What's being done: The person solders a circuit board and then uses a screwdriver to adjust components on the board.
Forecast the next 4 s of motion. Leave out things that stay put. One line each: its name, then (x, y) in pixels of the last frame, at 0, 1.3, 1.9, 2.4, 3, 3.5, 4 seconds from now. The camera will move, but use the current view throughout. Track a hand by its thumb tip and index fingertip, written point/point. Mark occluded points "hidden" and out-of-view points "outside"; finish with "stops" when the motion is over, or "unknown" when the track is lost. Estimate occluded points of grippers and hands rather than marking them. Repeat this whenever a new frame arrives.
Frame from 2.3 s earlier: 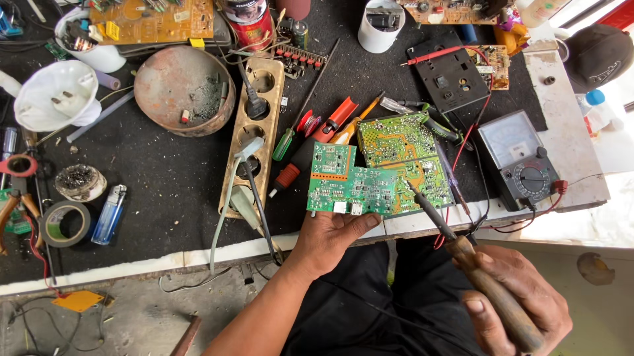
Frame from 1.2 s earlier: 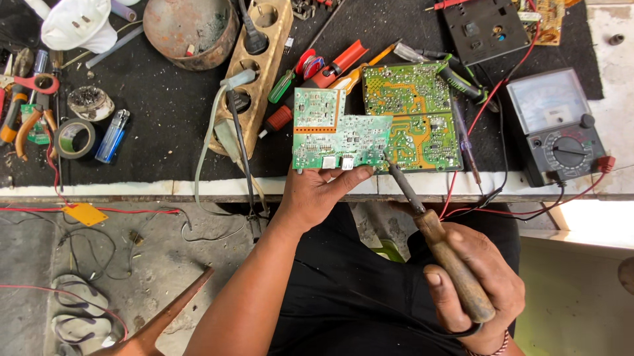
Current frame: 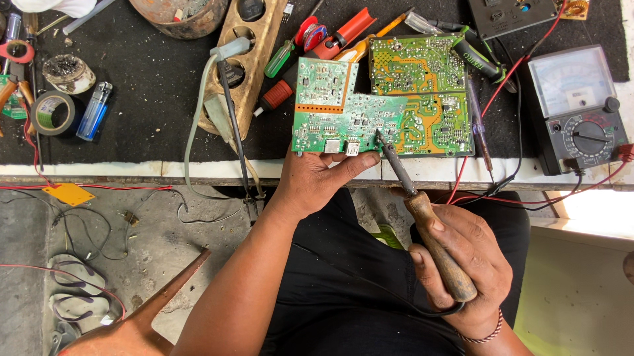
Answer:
left hand: (370, 161)/(360, 120) (372, 161)/(360, 126) (372, 162)/(362, 130) (370, 160)/(357, 129) (371, 160)/(357, 122) (371, 162)/(367, 146) (370, 161)/(361, 124)

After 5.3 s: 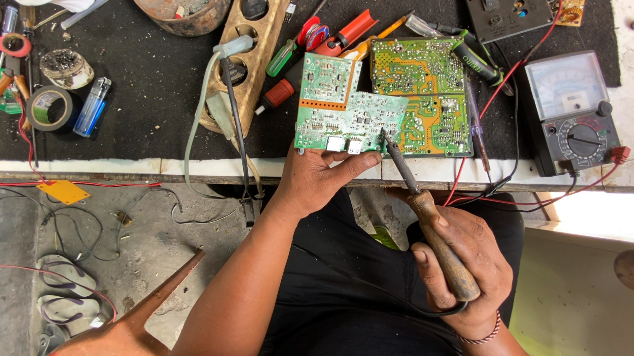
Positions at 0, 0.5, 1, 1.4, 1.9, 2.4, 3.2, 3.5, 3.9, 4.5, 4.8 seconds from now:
wooden-handled soldering iron: (425, 209) (425, 209) (432, 212) (425, 211) (423, 209) (424, 210) (424, 212) (431, 213) (426, 211) (424, 211) (441, 219)
left hand: (371, 161)/(365, 137) (372, 162)/(364, 132) (371, 161)/(367, 146) (374, 161)/(365, 132) (373, 161)/(363, 130) (374, 161)/(363, 129) (374, 161)/(364, 127) (373, 160)/(366, 129) (374, 161)/(368, 129) (374, 161)/(362, 124) (372, 160)/(364, 124)
right hand: (421, 249)/(436, 220) (422, 249)/(435, 220) (428, 253)/(443, 225) (422, 251)/(438, 223) (420, 249)/(434, 220) (420, 250)/(435, 221) (420, 252)/(435, 221) (427, 255)/(442, 227) (422, 252)/(439, 222) (421, 251)/(435, 222) (436, 262)/(454, 233)

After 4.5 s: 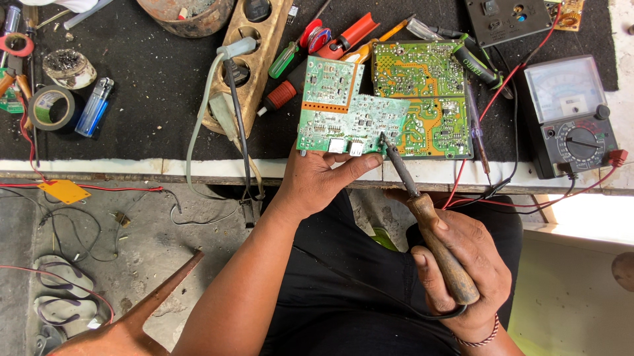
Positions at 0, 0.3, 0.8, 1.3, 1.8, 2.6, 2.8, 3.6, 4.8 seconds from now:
green L-shaped circuit board: (348, 113) (347, 110) (341, 105) (336, 107) (341, 109) (343, 107) stops
wooden-handled soldering iron: (424, 212) (441, 220) (457, 216) (455, 219) (449, 219) (446, 220) (442, 223) (425, 219) (423, 219)
left hand: (374, 163)/(363, 125) (373, 161)/(365, 125) (368, 158)/(355, 114) (358, 155)/(352, 117) (356, 157)/(359, 131) (358, 160)/(363, 128) (360, 160)/(361, 120) (361, 161)/(365, 128) (360, 163)/(364, 127)
right hand: (421, 251)/(435, 223) (436, 262)/(454, 234) (449, 260)/(472, 231) (448, 260)/(469, 230) (446, 260)/(464, 230) (446, 262)/(463, 232) (443, 263)/(457, 233) (429, 258)/(441, 225) (427, 257)/(438, 228)

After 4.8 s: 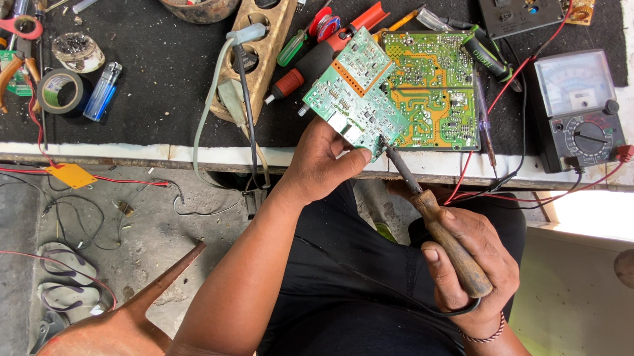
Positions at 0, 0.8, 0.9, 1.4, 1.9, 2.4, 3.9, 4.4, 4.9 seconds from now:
green L-shaped circuit board: (355, 96) (354, 95) (354, 96) (354, 96) (354, 98) (337, 109) (383, 232) (402, 242) (400, 245)
wooden-handled soldering iron: (429, 209) (427, 209) (428, 208) (428, 208) (451, 209) (522, 213) (518, 238) (544, 236) (545, 233)
left hand: (367, 152)/(371, 117) (367, 151)/(372, 113) (366, 152)/(371, 115) (367, 151)/(370, 114) (369, 150)/(375, 115) (374, 159)/(361, 122) (416, 281)/(417, 278) (405, 278)/(414, 258) (372, 270)/(377, 220)
right hand: (432, 246)/(443, 217) (429, 248)/(441, 219) (431, 246)/(441, 220) (430, 247)/(441, 220) (449, 252)/(466, 220) (494, 274)/(531, 239) (447, 276)/(513, 277) (469, 273)/(542, 269) (449, 288)/(531, 265)

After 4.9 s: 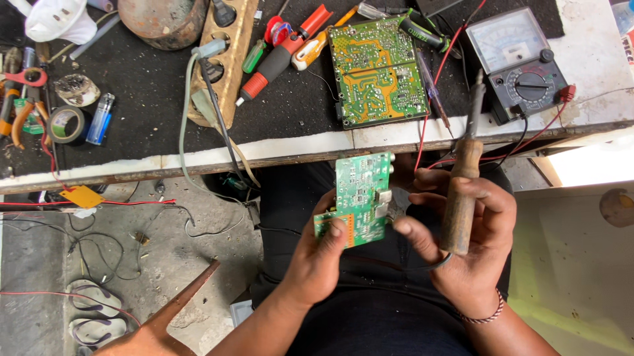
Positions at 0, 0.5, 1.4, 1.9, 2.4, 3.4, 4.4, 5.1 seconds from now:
green L-shaped circuit board: (359, 201) (364, 196) (346, 199) (336, 201) (322, 196) (317, 197) stops
wooden-handled soldering iron: (468, 160) (430, 171) (417, 182) (462, 188) (420, 234) (372, 254) stops
left hand: (338, 227)/(345, 189) (337, 225)/(352, 191) (319, 208)/(335, 166) (284, 196)/(326, 161) (272, 194)/(317, 156) (270, 213)/(308, 160) stops
right hand: (402, 228)/(460, 190) (372, 255)/(415, 201) (354, 264)/(396, 211) (435, 303)/(467, 223) (460, 291)/(446, 220) (393, 298)/(386, 252) (388, 301)/(382, 253) (388, 304)/(382, 256)

